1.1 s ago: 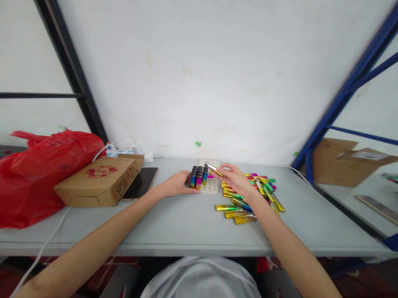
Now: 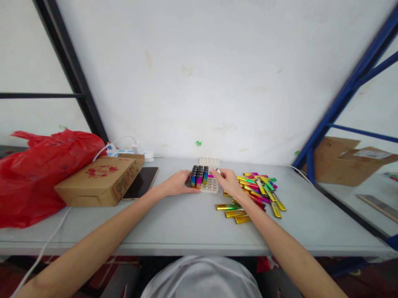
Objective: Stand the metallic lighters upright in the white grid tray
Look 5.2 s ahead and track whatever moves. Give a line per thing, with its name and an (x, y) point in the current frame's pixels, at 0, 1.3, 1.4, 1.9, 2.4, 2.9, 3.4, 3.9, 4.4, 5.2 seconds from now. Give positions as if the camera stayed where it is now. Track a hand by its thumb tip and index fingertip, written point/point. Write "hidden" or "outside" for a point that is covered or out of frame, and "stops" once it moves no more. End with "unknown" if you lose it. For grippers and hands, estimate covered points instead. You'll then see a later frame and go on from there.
silver and gold lighter: (219, 173) (209, 182) (209, 181) (205, 181) stops
green and gold lighter: hidden hidden hidden hidden hidden hidden hidden hidden (260, 178) (227, 166)
right hand: (211, 170)/(221, 181) (207, 176)/(213, 184) (207, 176)/(213, 184) (205, 180)/(208, 185) (212, 173)/(216, 181) (215, 174)/(217, 175) (210, 173)/(217, 174) (223, 162)/(223, 168) (260, 178)/(263, 176) (228, 164)/(223, 163)

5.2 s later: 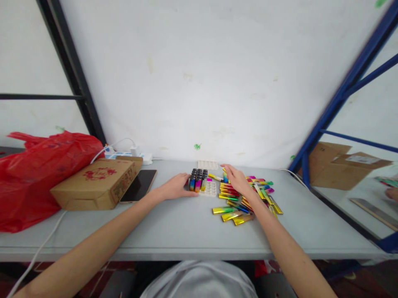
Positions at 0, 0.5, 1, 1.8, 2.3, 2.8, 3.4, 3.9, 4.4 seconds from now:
white grid tray: (203, 190) (203, 189) (204, 190) (204, 190) (203, 190) (202, 190) (196, 192) (193, 191) (196, 189)
green and gold lighter: (226, 170) (220, 176) (221, 174) (219, 175) (207, 183) (205, 187) (198, 188) stops
left hand: (199, 195)/(191, 185) (199, 195)/(192, 185) (199, 195)/(192, 185) (199, 196)/(194, 184) (199, 195)/(192, 185) (199, 195)/(192, 184) (189, 199)/(189, 182) (185, 198)/(184, 182) (191, 196)/(186, 183)
right hand: (226, 168)/(221, 166) (215, 172)/(220, 178) (214, 170)/(220, 181) (211, 173)/(215, 181) (205, 180)/(212, 187) (204, 185)/(207, 187) (213, 179)/(211, 179) (213, 183)/(213, 181) (216, 176)/(215, 172)

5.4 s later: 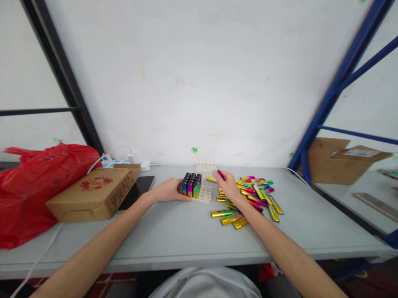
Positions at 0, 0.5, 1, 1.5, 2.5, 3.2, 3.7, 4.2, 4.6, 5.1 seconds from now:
magenta and gold lighter: (221, 175) (219, 175) (208, 182) (206, 184) (204, 180) stops
silver and gold lighter: (211, 180) (211, 180) hidden hidden (217, 173) (218, 175) (215, 176) (212, 178) (209, 180) (204, 185)
right hand: (212, 171)/(220, 183) (212, 172)/(215, 181) (206, 178)/(210, 185) (204, 183)/(208, 186) (215, 174)/(217, 173) (217, 166)/(217, 178) unknown

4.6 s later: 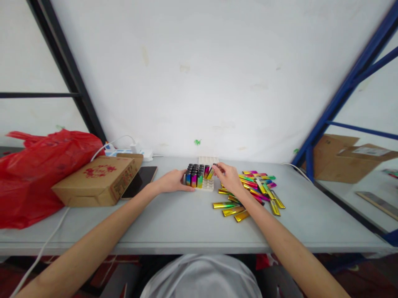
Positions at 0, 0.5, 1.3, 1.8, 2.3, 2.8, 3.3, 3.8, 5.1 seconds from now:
blue and gold lighter: hidden hidden (224, 172) (224, 169) (225, 164) (221, 166) (221, 170) (214, 172) (206, 176)
right hand: (212, 167)/(213, 173) (207, 175)/(209, 177) (224, 172)/(229, 166) (223, 171)/(224, 172) (223, 161)/(222, 162) (215, 163)/(217, 172) (214, 167)/(219, 176) (211, 168)/(216, 176) (220, 176)/(222, 175)

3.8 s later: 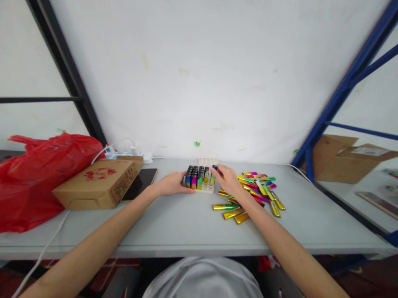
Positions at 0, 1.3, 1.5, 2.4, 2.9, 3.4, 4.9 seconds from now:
blue and gold lighter: (214, 173) (206, 177) (206, 177) (206, 177) (206, 177) (206, 177) hidden
green and gold lighter: hidden (223, 175) (221, 172) (222, 167) (221, 171) (214, 176) (205, 180)
right hand: (210, 169)/(216, 177) (220, 177)/(222, 176) (219, 173)/(219, 173) (216, 164)/(221, 174) (214, 168)/(220, 177) (209, 171)/(214, 178) (214, 206)/(213, 202)

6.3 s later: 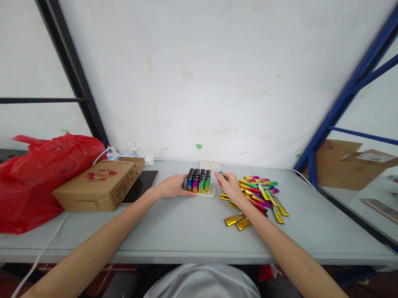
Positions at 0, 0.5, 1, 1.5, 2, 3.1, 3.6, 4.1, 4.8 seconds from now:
green and gold lighter: (223, 176) (217, 177) (207, 187) (205, 189) stops
silver and gold lighter: (244, 223) (244, 223) (244, 223) (244, 223) (245, 219) (224, 173) (223, 177) (217, 177) (212, 180)
right hand: (214, 172)/(220, 184) (212, 174)/(214, 182) (206, 185)/(210, 189) (224, 187)/(226, 190) (251, 223)/(245, 220) (223, 163)/(223, 177) (220, 168)/(223, 181) (214, 173)/(213, 175) (214, 180)/(213, 177)

